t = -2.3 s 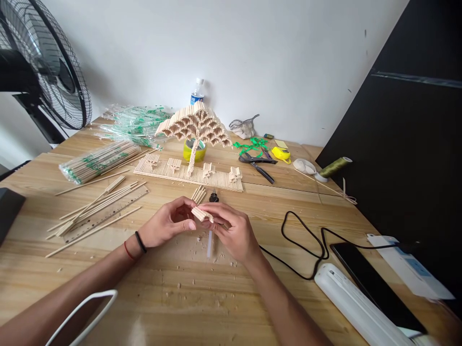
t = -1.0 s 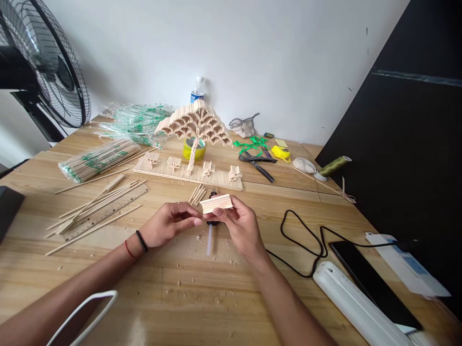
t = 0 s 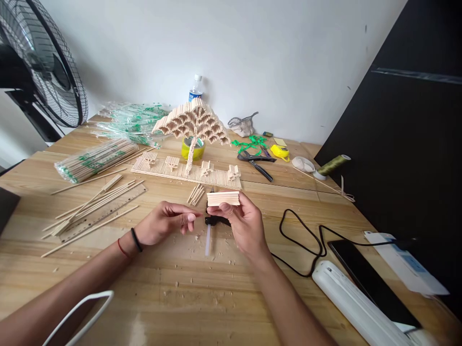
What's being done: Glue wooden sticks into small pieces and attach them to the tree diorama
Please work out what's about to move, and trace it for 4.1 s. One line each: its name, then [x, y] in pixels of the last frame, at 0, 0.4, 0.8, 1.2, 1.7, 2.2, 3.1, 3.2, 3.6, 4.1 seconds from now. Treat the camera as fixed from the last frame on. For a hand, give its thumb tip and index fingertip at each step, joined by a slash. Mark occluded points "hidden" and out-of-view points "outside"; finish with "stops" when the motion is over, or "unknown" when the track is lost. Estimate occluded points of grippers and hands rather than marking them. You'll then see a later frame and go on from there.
small curved piece of glued wooden sticks: [223, 199] [222, 198] [235, 193] [207, 209] [208, 209] [206, 212] [204, 211] [203, 210] [200, 208] [198, 212]
left hand: [199, 218]/[202, 221] [188, 202]/[191, 204] [176, 190]/[176, 194] [199, 231]/[203, 213] [195, 215]/[192, 226] [188, 202]/[190, 204] [195, 219]/[194, 221] [195, 217]/[193, 222] [192, 213]/[190, 220] [191, 214]/[190, 223]
right hand: [220, 201]/[220, 197] [218, 200]/[219, 201] [234, 191]/[233, 197] [200, 220]/[206, 213] [200, 217]/[208, 212] [196, 219]/[206, 215] [196, 219]/[202, 211] [198, 216]/[201, 209] [205, 210]/[196, 203] [201, 221]/[194, 203]

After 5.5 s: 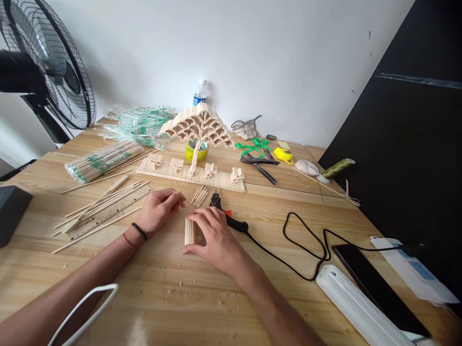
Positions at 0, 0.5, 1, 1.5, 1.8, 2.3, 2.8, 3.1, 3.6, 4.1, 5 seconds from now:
small curved piece of glued wooden sticks: [190, 232] [191, 228] [206, 207] [203, 212] [203, 212] [202, 210] [203, 212] [202, 213] [202, 212] [201, 216] [203, 209]
left hand: [183, 193]/[182, 205] [183, 189]/[181, 207] [186, 195]/[185, 202] [197, 207]/[197, 210] [195, 204]/[193, 209] [195, 206]/[193, 207] [196, 209]/[194, 210] [197, 210]/[194, 217] [196, 211]/[195, 207] [196, 214]/[197, 212] [196, 208]/[197, 206]
right hand: [180, 255]/[186, 221] [190, 244]/[189, 217] [210, 213]/[207, 199] [210, 211]/[206, 216] [212, 210]/[211, 214] [212, 210]/[212, 209] [215, 209]/[212, 214] [214, 211]/[212, 217] [214, 210]/[211, 216] [211, 214]/[210, 216] [219, 204]/[212, 201]

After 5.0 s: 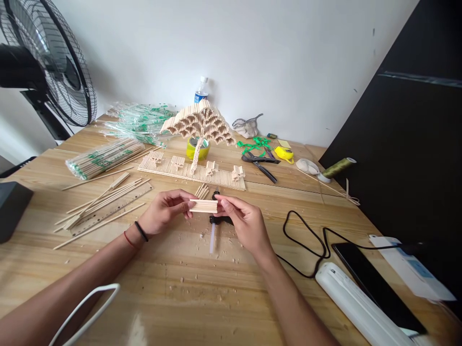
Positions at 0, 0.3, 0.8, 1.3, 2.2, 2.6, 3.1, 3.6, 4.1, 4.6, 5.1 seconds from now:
left hand: [198, 205]/[198, 203] [198, 209]/[197, 203] [198, 211]/[194, 211] [199, 213]/[200, 204] [198, 206]/[202, 207] [199, 208]/[203, 211] [197, 208]/[202, 211] [199, 206]/[200, 208] [199, 211]/[207, 212] [199, 210]/[204, 213] [200, 207]/[202, 208]
right hand: [220, 201]/[213, 198] [212, 212]/[211, 207] [211, 212]/[212, 210] [214, 209]/[214, 209] [211, 211]/[212, 210] [209, 214]/[209, 210] [210, 212]/[209, 213] [212, 208]/[210, 208] [213, 209]/[211, 211] [215, 209]/[212, 212] [219, 204]/[211, 200]

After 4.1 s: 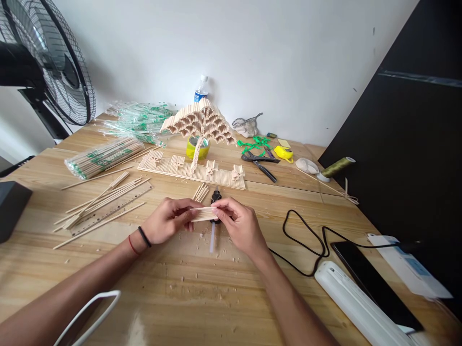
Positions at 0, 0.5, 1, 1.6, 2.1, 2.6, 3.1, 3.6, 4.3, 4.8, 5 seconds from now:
small curved piece of glued wooden sticks: [204, 213] [203, 214] [205, 208] [205, 204] [198, 207] [201, 205] [201, 208] [207, 208] [205, 211] [204, 214] [203, 214]
left hand: [199, 210]/[207, 211] [199, 209]/[204, 213] [200, 206]/[203, 207] [200, 210]/[200, 205] [190, 208]/[198, 201] [196, 206]/[199, 209] [191, 208]/[195, 215] [202, 214]/[206, 206] [199, 208]/[202, 210] [200, 210]/[205, 214] [200, 209]/[204, 214]
right hand: [213, 208]/[211, 210] [215, 209]/[212, 211] [219, 203]/[211, 199] [216, 207]/[213, 201] [212, 210]/[205, 207] [212, 210]/[214, 212] [211, 213]/[215, 215] [214, 206]/[216, 207] [211, 210]/[210, 207] [213, 209]/[212, 212] [213, 209]/[211, 213]

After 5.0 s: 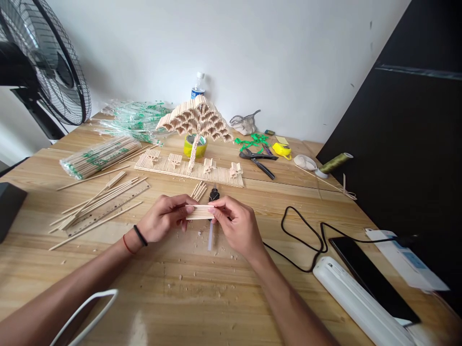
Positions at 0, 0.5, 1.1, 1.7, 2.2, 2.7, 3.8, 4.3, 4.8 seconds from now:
small curved piece of glued wooden sticks: [201, 212] [201, 207] [199, 208] [196, 207] [198, 209] [204, 204] [198, 201] [195, 199] [189, 192]
left hand: [197, 207]/[201, 212] [197, 203]/[194, 214] [196, 202]/[189, 215] [196, 203]/[191, 201] [197, 205]/[194, 204] [204, 221]/[201, 205] [194, 202]/[186, 202] [199, 216]/[192, 201] [194, 201]/[192, 185]
right hand: [210, 207]/[209, 211] [210, 204]/[207, 202] [208, 206]/[207, 210] [199, 220]/[196, 206] [198, 221]/[194, 205] [209, 213]/[198, 201] [210, 207]/[205, 201] [209, 208]/[203, 203] [203, 211]/[195, 201]

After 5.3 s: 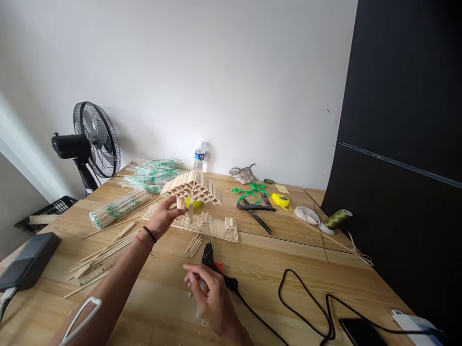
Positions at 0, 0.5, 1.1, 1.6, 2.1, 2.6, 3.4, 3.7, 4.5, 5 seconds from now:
left hand: [187, 212]/[183, 205] [190, 203]/[185, 206] [193, 203]/[182, 205] [193, 201]/[179, 203] [192, 200]/[180, 198] [195, 205]/[183, 199] stops
right hand: [191, 276]/[182, 271] [188, 282]/[177, 278] [193, 280]/[183, 277] [194, 282]/[185, 279] stops

